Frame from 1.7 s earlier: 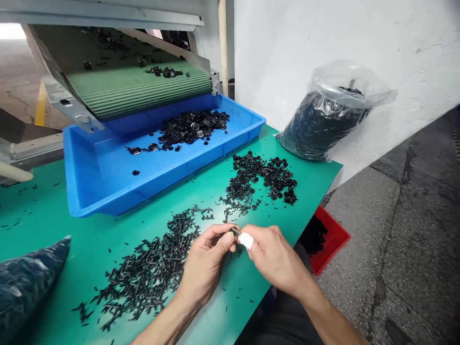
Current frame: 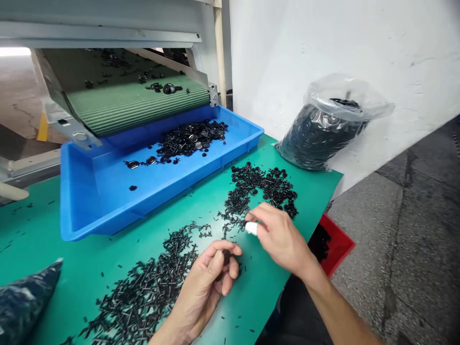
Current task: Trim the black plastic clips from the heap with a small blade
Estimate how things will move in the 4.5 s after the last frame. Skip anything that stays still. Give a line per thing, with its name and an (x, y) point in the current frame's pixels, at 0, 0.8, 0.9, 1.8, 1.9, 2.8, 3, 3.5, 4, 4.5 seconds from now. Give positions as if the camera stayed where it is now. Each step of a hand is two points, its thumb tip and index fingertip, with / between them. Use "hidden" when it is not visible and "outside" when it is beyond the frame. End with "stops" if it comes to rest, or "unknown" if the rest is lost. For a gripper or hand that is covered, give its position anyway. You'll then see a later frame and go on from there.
small trimming knife with pale handle: (247, 219) (276, 265) (277, 266) (276, 271) (276, 271) (283, 283) (281, 279) (284, 276) (245, 254) (284, 246)
black plastic clip: (249, 220) (235, 250) (234, 249) (235, 251) (236, 253) (237, 257) (237, 256) (236, 253) (236, 254) (231, 249)
handful of black plastic clips: hidden hidden hidden hidden hidden (219, 266) (219, 264) (219, 263) (219, 263) (215, 254)
left hand: (226, 247)/(236, 247) (233, 251)/(238, 243) (234, 250)/(238, 243) (233, 250)/(235, 246) (234, 252)/(234, 249) (241, 261)/(234, 257) (240, 258)/(235, 253) (238, 258)/(232, 255) (240, 256)/(235, 253) (228, 245)/(228, 240)
right hand: (261, 223)/(248, 225) (262, 262)/(245, 263) (261, 263)/(245, 266) (268, 268)/(245, 259) (268, 269)/(245, 261) (257, 269)/(244, 272) (258, 263)/(251, 278) (256, 265)/(243, 261) (257, 261)/(254, 278) (269, 236)/(259, 242)

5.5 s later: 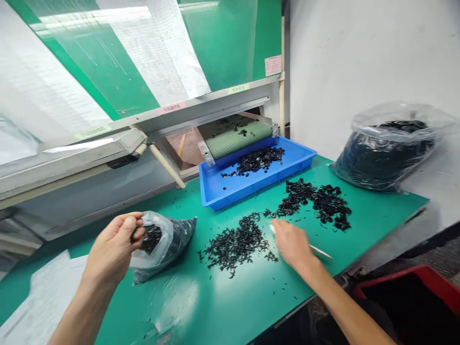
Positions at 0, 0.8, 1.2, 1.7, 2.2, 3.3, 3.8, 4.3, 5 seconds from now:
small trimming knife with pale handle: (303, 242) (284, 251) (306, 234) (337, 252) (337, 258) (304, 239) (358, 243) (312, 233) (337, 253)
black plastic clip: hidden hidden (292, 210) (298, 226) (302, 234) (301, 234) hidden hidden hidden
black plastic clip: hidden hidden hidden hidden hidden hidden (327, 217) (302, 228) (297, 227)
left hand: (149, 215)/(151, 215) (226, 216)/(230, 210) (292, 212)/(295, 209) (302, 226)/(298, 225) (306, 236)/(300, 235) (304, 234)/(303, 235) (300, 227)/(299, 232) (300, 224)/(304, 228) (295, 223)/(301, 226)
right hand: (281, 230)/(276, 231) (259, 244)/(261, 234) (317, 247)/(305, 233) (328, 246)/(308, 229) (319, 248)/(304, 236) (319, 251)/(307, 251) (337, 224)/(326, 217) (314, 235)/(298, 227) (313, 242)/(300, 233)

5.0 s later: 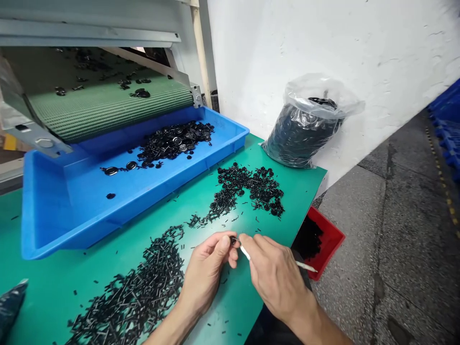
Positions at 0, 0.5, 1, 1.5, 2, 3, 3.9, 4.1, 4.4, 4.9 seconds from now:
small trimming knife with pale handle: (277, 255) (275, 262) (292, 226) (254, 231) (246, 233) (273, 257) (260, 224) (299, 227) (294, 225) (252, 231)
black plastic clip: (233, 240) (235, 241) (225, 233) hidden hidden hidden hidden hidden hidden hidden
black plastic clip: hidden hidden (265, 207) (243, 231) (232, 234) (231, 233) (225, 230) (227, 229) hidden hidden
black plastic clip: hidden hidden hidden hidden hidden hidden hidden (274, 209) (267, 209) (238, 233)
left hand: (230, 235)/(238, 235) (234, 240)/(238, 236) (227, 229)/(232, 224) (226, 229)/(236, 232) (231, 233)/(233, 227) (233, 236)/(231, 227) (232, 231)/(226, 225) (230, 229)/(227, 222) (224, 226)/(229, 234) (233, 230)/(238, 234)
right hand: (252, 250)/(237, 243) (251, 249)/(239, 256) (276, 214)/(267, 210) (257, 231)/(247, 234) (259, 245)/(238, 229) (254, 249)/(238, 240) (271, 230)/(257, 225) (283, 214)/(271, 205) (277, 214)/(265, 213) (254, 241)/(243, 242)

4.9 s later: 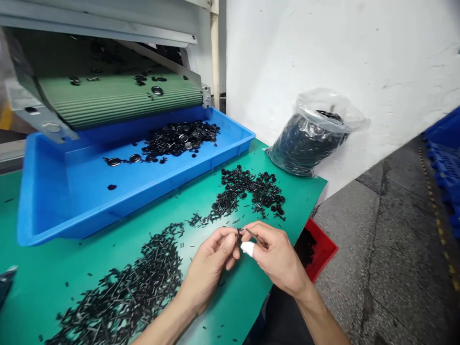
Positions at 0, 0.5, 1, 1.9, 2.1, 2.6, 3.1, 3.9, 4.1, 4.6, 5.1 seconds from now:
small trimming knife with pale handle: (253, 235) (248, 236) (249, 236) (278, 254) (280, 256) (276, 258) (248, 227) (261, 228) (251, 225) (246, 231) (242, 248)
black plastic clip: (239, 236) (236, 237) (239, 239) (235, 240) (235, 239) (235, 239) (227, 234) hidden hidden hidden hidden
black plastic clip: hidden hidden hidden hidden hidden hidden hidden (221, 225) (221, 226) (230, 233) (233, 240)
left hand: (235, 232)/(240, 236) (232, 231)/(235, 237) (238, 238)/(239, 234) (236, 238)/(239, 235) (237, 240)/(240, 238) (237, 240)/(238, 235) (229, 233)/(232, 233) (250, 269)/(261, 279) (243, 255)/(250, 276) (226, 235)/(235, 237) (232, 237)/(238, 244)
right hand: (255, 244)/(244, 244) (249, 246)/(236, 242) (242, 244)/(236, 245) (261, 249)/(242, 242) (257, 250)/(243, 251) (252, 250)/(241, 255) (259, 232)/(250, 240) (243, 221)/(232, 220) (235, 223)/(220, 224) (244, 233)/(231, 233) (260, 251)/(238, 233)

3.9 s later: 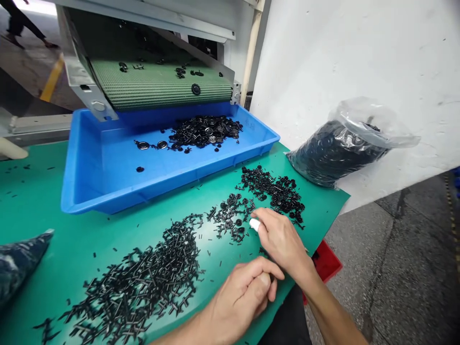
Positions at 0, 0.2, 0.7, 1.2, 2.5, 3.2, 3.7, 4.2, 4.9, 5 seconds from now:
small trimming knife with pale handle: (280, 232) (269, 227) (268, 232) (262, 249) (310, 275) (293, 267) (293, 269) (293, 271) (281, 249) (272, 243)
black plastic clip: (239, 222) (239, 223) (252, 232) (255, 240) (257, 245) (254, 242) (250, 241) (252, 242) (219, 236) (222, 242)
left hand: (276, 273)/(283, 285) (267, 257)/(271, 280) (250, 233)/(256, 237) (255, 237)/(259, 244) (262, 246)/(262, 244) (255, 241)/(256, 239) (254, 242)/(253, 241) (255, 244)/(254, 241) (226, 237)/(225, 227) (224, 238)/(225, 234)
right hand: (262, 222)/(250, 219) (254, 223)/(238, 221) (265, 234)/(252, 232) (280, 255)/(259, 233) (284, 269)/(266, 251) (271, 254)/(262, 263) (271, 253)/(257, 250) (267, 254)/(257, 262) (261, 238)/(249, 236) (253, 237)/(241, 236)

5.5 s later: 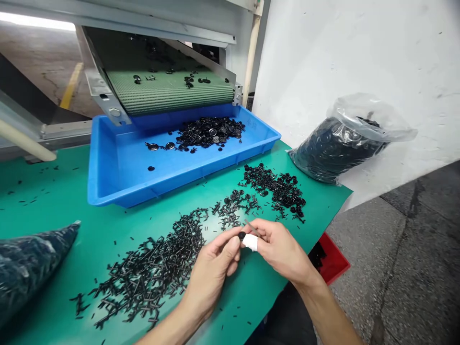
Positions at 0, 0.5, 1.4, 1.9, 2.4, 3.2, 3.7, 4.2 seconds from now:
small trimming knife with pale handle: (256, 231) (257, 236) (250, 238) (255, 231) (286, 263) (255, 228) (263, 229) (250, 234)
black plastic clip: (242, 236) (242, 237) (245, 242) (246, 240) (243, 238) (235, 234) (213, 240) hidden
black plastic clip: hidden hidden hidden hidden hidden hidden (236, 218) (239, 236)
left hand: (239, 235)/(244, 230) (239, 235)/(241, 232) (242, 237)/(244, 244) (244, 239)/(243, 237) (247, 242)/(243, 235) (237, 234)/(235, 232) (219, 218)/(222, 230) (235, 230)/(242, 237)
right hand: (249, 237)/(241, 238) (265, 243)/(245, 237) (261, 243)/(239, 238) (265, 241)/(244, 238) (267, 255)/(250, 244) (265, 239)/(259, 250) (245, 221)/(234, 222) (255, 240)/(238, 237)

